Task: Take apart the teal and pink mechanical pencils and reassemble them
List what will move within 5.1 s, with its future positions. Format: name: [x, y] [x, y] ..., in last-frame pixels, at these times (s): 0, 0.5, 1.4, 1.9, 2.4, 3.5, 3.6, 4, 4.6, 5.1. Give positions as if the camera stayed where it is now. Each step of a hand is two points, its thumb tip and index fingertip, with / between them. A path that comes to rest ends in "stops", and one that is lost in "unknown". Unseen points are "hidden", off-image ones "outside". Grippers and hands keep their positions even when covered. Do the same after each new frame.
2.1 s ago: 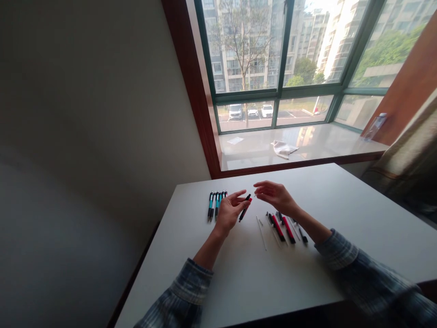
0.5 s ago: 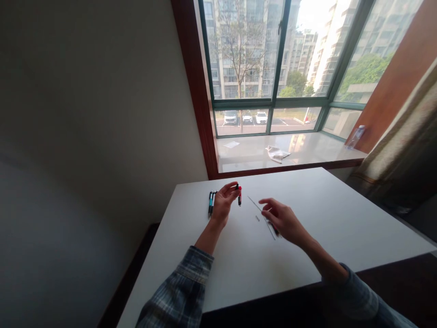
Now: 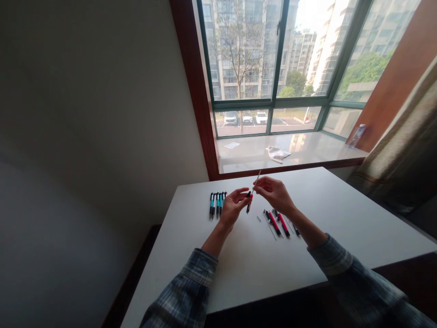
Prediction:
pink pen barrel: [249, 203] [242, 196] [250, 213] [251, 213] [252, 212] [239, 196] [239, 197] [241, 197] [244, 199] [245, 201]
black pen grip section: [249, 194] [236, 187] [252, 200] [253, 199] [255, 197] [265, 191] [265, 189] [266, 184] [258, 192] [256, 195]
thin pen refill: [257, 180] [234, 179] [258, 196] [259, 195] [258, 195] [249, 189] [250, 190] [251, 191] [252, 195] hidden
small metal spring: [259, 219] [259, 219] [266, 188] [261, 190] hidden hidden hidden hidden hidden hidden
left hand: [253, 199]/[249, 189] [240, 190]/[236, 182] [257, 204]/[254, 199] [259, 204]/[256, 198] [260, 203]/[257, 195] [244, 194]/[245, 194] [245, 195]/[245, 195] [246, 196]/[247, 195] [251, 197]/[251, 195] [252, 199]/[253, 194]
right hand: [253, 188]/[253, 186] [258, 214]/[259, 214] [267, 185]/[266, 182] [265, 187]/[263, 183] [260, 199]/[256, 195] [264, 187]/[264, 191] [265, 186]/[263, 188] [266, 185]/[263, 184] [262, 191]/[257, 190] [260, 196]/[258, 195]

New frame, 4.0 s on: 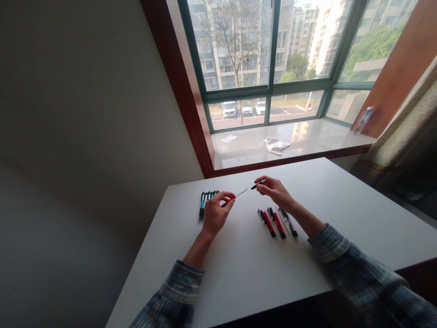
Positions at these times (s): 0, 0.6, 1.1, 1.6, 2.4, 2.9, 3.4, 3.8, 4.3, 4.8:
pink pen barrel: [229, 200] [232, 203] [234, 205] stops
black pen grip section: [257, 185] [248, 194] [246, 198] [246, 200] stops
left hand: [235, 199]/[236, 198] [240, 201]/[240, 197] [241, 203]/[242, 197] [242, 204]/[244, 198] [240, 204]/[243, 198] [242, 204]/[244, 198] stops
right hand: [257, 186]/[255, 184] [251, 194]/[247, 192] [249, 199]/[249, 197] [251, 199]/[250, 197] [251, 201]/[249, 198] [249, 200]/[252, 202] [250, 199]/[251, 203] [249, 203]/[248, 199] [249, 198]/[254, 206] [248, 200]/[254, 205]

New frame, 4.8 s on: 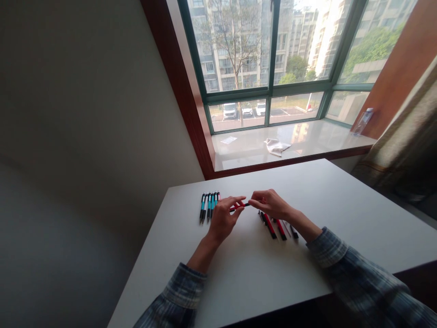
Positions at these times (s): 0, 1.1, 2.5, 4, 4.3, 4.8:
pink pen barrel: [237, 208] [234, 203] [229, 211] [221, 198] stops
black pen grip section: [248, 204] [247, 201] [231, 223] [219, 216] [219, 216] hidden
black pen grip section: [262, 217] [262, 217] [262, 217] [262, 217] [261, 217] [244, 205]
left hand: [245, 207]/[248, 198] [218, 192]/[224, 183] [201, 189]/[204, 188] [208, 193]/[210, 189] [207, 193]/[209, 189] [242, 209]/[241, 197]
right hand: [249, 203]/[254, 207] [248, 197]/[254, 205] [233, 232]/[229, 226] [266, 230]/[252, 212] [264, 230]/[250, 215] [242, 218]/[230, 199]

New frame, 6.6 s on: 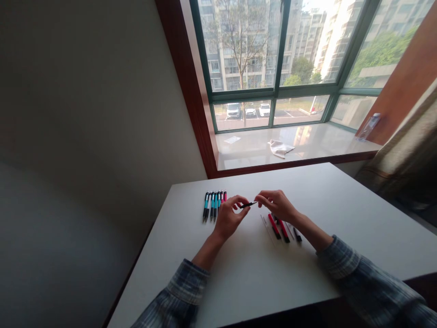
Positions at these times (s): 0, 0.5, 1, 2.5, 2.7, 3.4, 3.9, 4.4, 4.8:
pink pen barrel: [274, 227] [274, 227] [274, 227] [249, 207] [249, 206] [243, 211] [245, 207] [241, 207] [236, 205]
black pen grip section: [247, 205] [246, 205] [246, 203] [239, 196] [240, 196] [246, 199] [247, 202] [241, 197] [234, 194]
left hand: [250, 207]/[250, 205] [251, 207]/[250, 206] [251, 206]/[249, 203] [248, 203]/[247, 200] [247, 202]/[247, 200] [250, 205]/[250, 203] [251, 206]/[251, 204] [246, 202]/[245, 200] [239, 198]/[238, 195]
right hand: [255, 200]/[256, 205] [254, 203]/[256, 209] [252, 206]/[255, 209] [266, 224]/[262, 213] [269, 228]/[268, 226] [255, 197]/[251, 194] [252, 204]/[250, 197] [262, 213]/[266, 216] [265, 235]/[264, 240]

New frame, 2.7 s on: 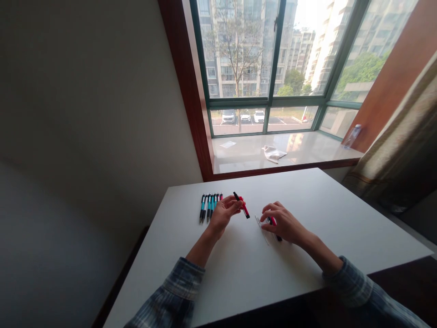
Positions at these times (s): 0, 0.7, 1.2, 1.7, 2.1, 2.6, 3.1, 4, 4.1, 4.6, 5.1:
pink pen barrel: [244, 207] [239, 211] [241, 208] [237, 208] [233, 206] [240, 209] [242, 206] [241, 205] [241, 206] [241, 211] [242, 212]
black pen grip section: [236, 196] [242, 199] [243, 202] [237, 198] [231, 194] [239, 200] [237, 199] [235, 197] [237, 198] [241, 202] [242, 203]
thin pen refill: [263, 231] [263, 231] [263, 231] [263, 231] [254, 232] [256, 185] [244, 192] [239, 190] [242, 190] [250, 196] [250, 199]
small metal spring: hidden hidden hidden hidden hidden [260, 221] [260, 221] [260, 221] [252, 218] [257, 189] [251, 196]
left hand: [243, 202]/[243, 200] [246, 204]/[246, 204] [247, 206]/[246, 204] [243, 202]/[241, 200] [236, 198]/[235, 196] [243, 205]/[243, 202] [242, 204]/[243, 202] [241, 202]/[241, 200] [243, 203]/[242, 200] [246, 207]/[244, 204] [247, 208]/[247, 205]
right hand: [263, 226]/[262, 224] [250, 197]/[247, 195] [248, 204]/[246, 198] [257, 212]/[260, 215] [259, 232]/[258, 237] [252, 190]/[252, 187] [253, 203]/[253, 203] [260, 220]/[259, 221] [253, 218]/[253, 220] [260, 186]/[260, 180] [251, 197]/[251, 190]

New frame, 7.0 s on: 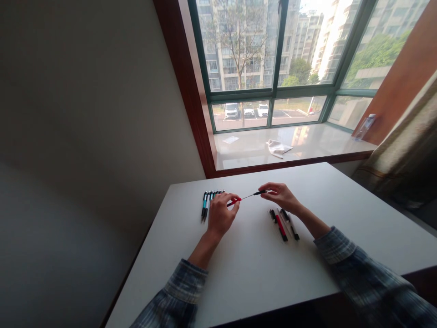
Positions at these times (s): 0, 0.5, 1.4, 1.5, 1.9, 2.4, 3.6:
pink pen barrel: [234, 201] [241, 206] stops
black pen grip section: [259, 192] [253, 200] [255, 200] [255, 200] [253, 201] stops
left hand: [238, 201]/[241, 201] [246, 205]/[248, 205] stops
right hand: [261, 195]/[259, 191] [257, 203]/[255, 199] [255, 204]/[257, 205] [255, 204]/[255, 202] [256, 201]/[258, 204] stops

